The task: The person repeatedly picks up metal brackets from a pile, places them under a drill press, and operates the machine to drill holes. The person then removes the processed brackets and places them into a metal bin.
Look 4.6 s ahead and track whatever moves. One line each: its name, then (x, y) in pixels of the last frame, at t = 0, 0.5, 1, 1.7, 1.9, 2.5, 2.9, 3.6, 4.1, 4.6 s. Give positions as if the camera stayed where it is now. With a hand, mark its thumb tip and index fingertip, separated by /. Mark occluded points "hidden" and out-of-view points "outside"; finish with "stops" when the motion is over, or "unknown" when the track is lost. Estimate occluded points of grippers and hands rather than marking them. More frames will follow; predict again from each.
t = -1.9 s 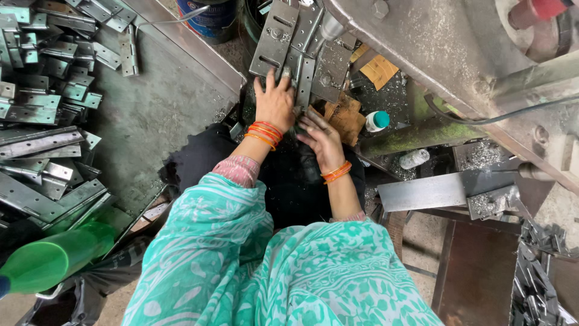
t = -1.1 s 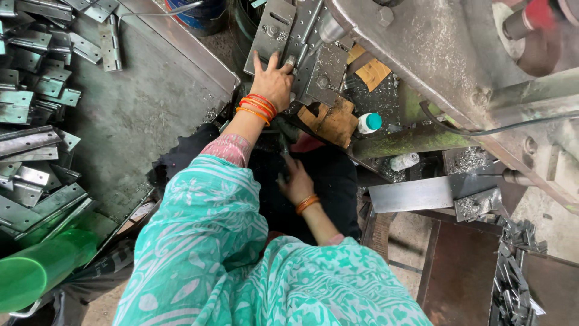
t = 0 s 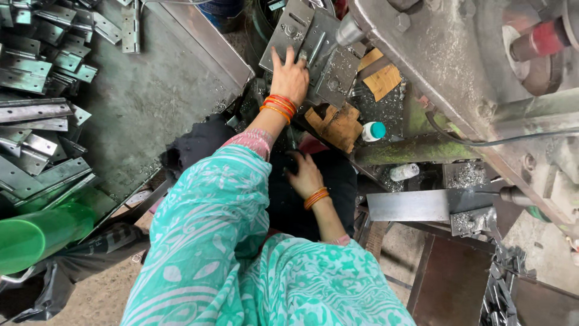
steel hinge bracket: (318, 51) (325, 42) (324, 39) (321, 40) (323, 30) (318, 45) (312, 76) (331, 85) (313, 67) (317, 63)
drill press lever with black handle: (292, 164) (289, 166) (296, 153) (295, 150) (288, 164) (295, 152) (299, 150) (302, 134) (302, 134) (288, 168)
left hand: (304, 73)/(300, 69) (309, 68)/(308, 65) (303, 74)/(304, 69) (308, 68)/(300, 67) (313, 59)/(305, 56) (300, 80)/(296, 78) (297, 99)/(293, 91) (307, 70)/(314, 62) (298, 102)/(295, 81) (297, 90)/(301, 79)
right hand: (286, 171)/(290, 153) (283, 171)/(287, 156) (290, 160)/(298, 144) (292, 158)/(299, 140) (280, 173)/(284, 156) (290, 160)/(295, 145) (293, 156)/(298, 141) (343, 104)/(346, 99) (308, 111)/(310, 87) (282, 174)/(286, 157)

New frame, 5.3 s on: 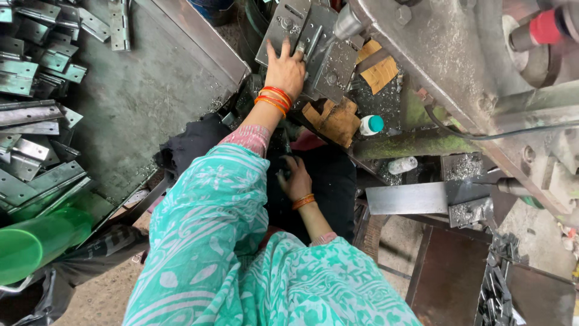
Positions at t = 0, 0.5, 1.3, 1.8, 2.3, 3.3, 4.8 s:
steel hinge bracket: (315, 49) (320, 39) (324, 23) (314, 22) (314, 15) stops
steel hinge bracket: (119, 25) (119, 25) (119, 25) (119, 25) (119, 25) (145, 86) (291, 65)
drill press lever with black handle: (285, 167) (295, 151) (296, 150) (280, 168) (282, 149) (285, 147) (293, 151)
left hand: (303, 69)/(299, 64) (305, 65)/(303, 62) (312, 57)/(303, 55) (297, 60)/(293, 50) (135, 90)/(129, 82) (140, 117)/(127, 99) (286, 96)/(283, 74)
right hand: (279, 171)/(283, 155) (293, 158)/(299, 140) (293, 157)/(299, 138) (277, 170)/(279, 152) (281, 149)/(283, 135) (282, 149)/(285, 134) (285, 155)/(292, 136)

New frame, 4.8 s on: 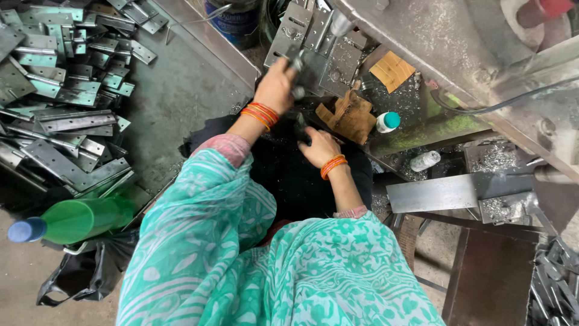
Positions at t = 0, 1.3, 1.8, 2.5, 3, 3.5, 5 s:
steel hinge bracket: (306, 69) (320, 63) (317, 46) (321, 36) (324, 32) (328, 30) (340, 67)
drill press lever with black handle: (304, 137) (298, 149) (290, 155) (290, 157) (297, 132) (290, 157) (299, 120)
left hand: (297, 90)/(293, 71) (308, 76)/(304, 72) (307, 67)/(302, 63) (309, 62)/(306, 60) (311, 58)/(305, 55) (312, 52)/(309, 45) (312, 51)/(315, 43)
right hand: (299, 144)/(305, 128) (294, 161)/(297, 145) (288, 162)/(291, 148) (286, 167)/(289, 151) (298, 142)/(303, 126) (288, 166)/(291, 152) (350, 85)/(357, 80)

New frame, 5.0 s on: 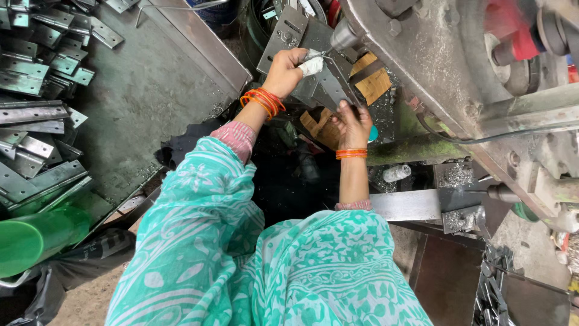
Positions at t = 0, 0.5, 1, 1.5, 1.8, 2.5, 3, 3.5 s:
steel hinge bracket: (333, 83) (305, 74) (314, 67) (311, 60) (314, 57) (318, 51) (315, 50) (318, 41)
drill press lever with black handle: (299, 147) (299, 147) (286, 167) (294, 153) (284, 169) (283, 169) (289, 158) (282, 167)
left hand: (312, 69)/(315, 61) (290, 104)/(290, 86) (297, 96)/(296, 81) (301, 79)/(297, 76) (301, 78)/(296, 77) (301, 76)/(299, 72) (304, 75)/(298, 73) (303, 70)/(296, 62)
right hand: (346, 105)/(353, 101) (302, 110)/(303, 90) (279, 175)/(285, 155) (291, 161)/(296, 144) (276, 174)/(280, 159) (275, 176)/(278, 162) (285, 167)/(291, 151) (275, 172)/(280, 154)

